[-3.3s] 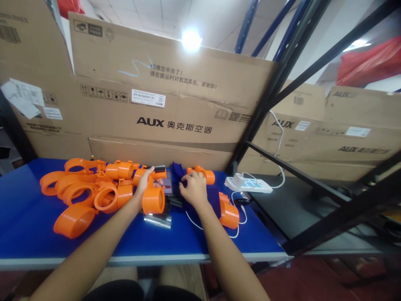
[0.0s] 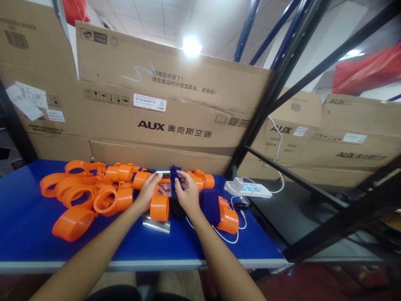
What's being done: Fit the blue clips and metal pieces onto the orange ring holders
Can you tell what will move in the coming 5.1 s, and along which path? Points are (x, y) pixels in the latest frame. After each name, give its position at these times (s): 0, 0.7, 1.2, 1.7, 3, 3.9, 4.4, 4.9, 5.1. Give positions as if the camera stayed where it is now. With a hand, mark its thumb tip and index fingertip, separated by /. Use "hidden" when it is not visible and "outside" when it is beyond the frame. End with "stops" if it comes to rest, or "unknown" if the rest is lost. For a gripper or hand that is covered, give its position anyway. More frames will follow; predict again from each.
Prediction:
orange ring holder: (160, 205) (165, 207) (165, 208) (164, 208) (161, 214) (157, 206) (157, 202) stops
small blue clip: (177, 173) (171, 176) (171, 176) (170, 178) (170, 178) (164, 177) (152, 171) stops
left hand: (163, 173)/(163, 177) (168, 182)/(166, 175) (168, 181)/(165, 177) (167, 181)/(164, 178) (171, 188)/(167, 171) (164, 173)/(171, 173) (157, 169)/(164, 169) stops
right hand: (176, 178)/(176, 170) (173, 183)/(169, 173) (175, 182)/(171, 174) (172, 183)/(171, 180) (175, 178)/(168, 173) (175, 175)/(171, 176) (178, 179)/(177, 176) (176, 182)/(175, 185) (177, 181)/(176, 183)

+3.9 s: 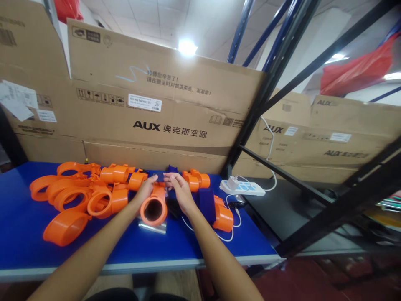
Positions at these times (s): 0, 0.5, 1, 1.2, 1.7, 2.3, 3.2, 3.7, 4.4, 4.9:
orange ring holder: (154, 207) (154, 203) (154, 203) (154, 203) (159, 198) (160, 206) (171, 193) (169, 191) (158, 181) (158, 176)
small blue clip: (160, 177) (148, 172) (149, 172) (149, 172) (148, 172) (152, 177) hidden hidden hidden hidden
curved blue plastic cover: hidden (173, 175) (173, 175) (173, 175) (170, 171) (170, 175) (170, 178) (169, 177) (164, 181) (167, 176)
left hand: (160, 174)/(167, 173) (153, 169)/(160, 170) (154, 171)/(160, 171) (154, 171)/(160, 171) (152, 170)/(159, 170) (157, 177)/(164, 172) (156, 174)/(155, 170) (155, 174)/(152, 166) (157, 175)/(148, 167) (156, 175)/(153, 164)
right hand: (171, 176)/(167, 176) (175, 179)/(173, 176) (172, 183)/(172, 185) (174, 181)/(172, 184) (180, 172)/(175, 168) (170, 178)/(171, 170) (172, 184)/(169, 172) (171, 184)/(170, 170) (167, 190)/(168, 171) (169, 184)/(173, 167)

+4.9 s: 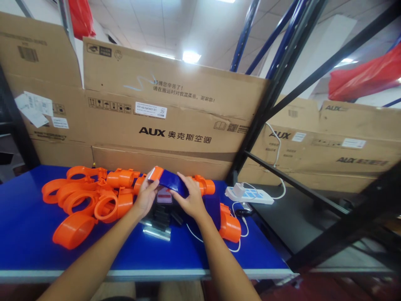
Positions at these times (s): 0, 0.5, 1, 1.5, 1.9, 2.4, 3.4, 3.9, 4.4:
orange ring holder: (163, 181) (174, 192) (172, 188) (163, 186) (150, 183) stops
orange ring holder: (127, 178) (127, 178) (127, 178) (127, 178) (124, 179) (125, 162) (175, 184) (158, 189) (156, 189)
curved blue plastic cover: (171, 181) (173, 173) (167, 176) hidden hidden hidden hidden hidden hidden
left hand: (161, 180)/(158, 169) (168, 187)/(161, 168) (162, 178)/(162, 174) (137, 171)/(133, 162) (128, 176)/(126, 172) (134, 161)/(130, 154) (173, 180)/(173, 169) (158, 174)/(158, 172) (153, 171)/(153, 170)
right hand: (174, 190)/(177, 172) (183, 178)/(174, 188) (172, 188)/(174, 174) (167, 179)/(165, 181) (153, 175)/(150, 181) (154, 173)/(153, 180) (182, 167)/(179, 168) (177, 176)/(174, 181) (164, 237)/(165, 234)

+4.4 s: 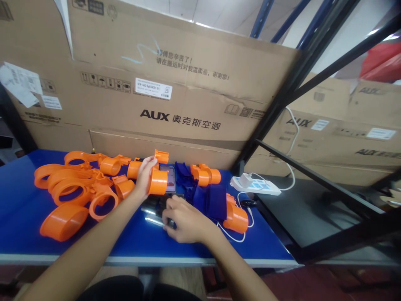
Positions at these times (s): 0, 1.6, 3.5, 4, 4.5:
orange ring holder: (159, 179) (160, 181) (160, 194) stops
thin metal blade: hidden (155, 214) (183, 167) stops
left hand: (156, 159)/(156, 158) (159, 160)/(158, 158) (161, 167)/(163, 171) stops
right hand: (167, 227)/(168, 224) (160, 218)/(159, 216) (185, 170)/(184, 169) (186, 170)/(183, 172) (186, 171)/(185, 177)

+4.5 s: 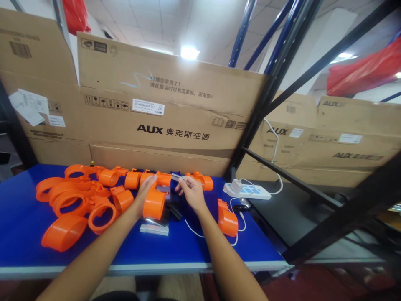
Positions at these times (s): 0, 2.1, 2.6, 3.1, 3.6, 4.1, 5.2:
orange ring holder: (154, 201) hidden (152, 200) (160, 204) (163, 208) (156, 200) (156, 201)
thin metal blade: (177, 177) hidden (162, 172) (166, 174) hidden hidden hidden
black plastic piece: (175, 213) (175, 206) (183, 182) (177, 175) (170, 179) (163, 174) (163, 174)
right hand: (179, 178)/(179, 184) (173, 212)/(170, 205) (179, 183)/(179, 178) (180, 182)/(177, 175) (175, 184)/(171, 180) (188, 182)/(184, 172) (183, 189)/(181, 187)

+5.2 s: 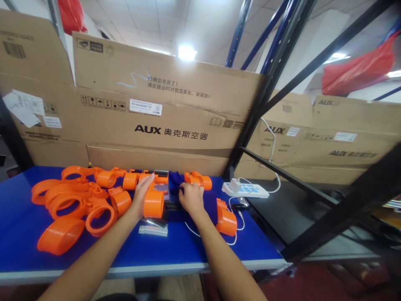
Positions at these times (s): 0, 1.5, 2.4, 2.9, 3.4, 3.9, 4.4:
orange ring holder: (154, 201) (157, 201) (159, 202) (161, 208) stops
small blue clip: hidden (177, 177) (177, 177) (169, 180) stops
left hand: (155, 174)/(157, 178) (156, 175)/(165, 180) (158, 176)/(157, 174) (164, 183)/(160, 173) (164, 183)/(160, 179) (164, 183)/(160, 179) (163, 186)/(160, 178)
right hand: (181, 189)/(180, 187) (176, 180)/(173, 175) (177, 180)/(172, 183) (170, 186)/(167, 177) (171, 189)/(167, 175) stops

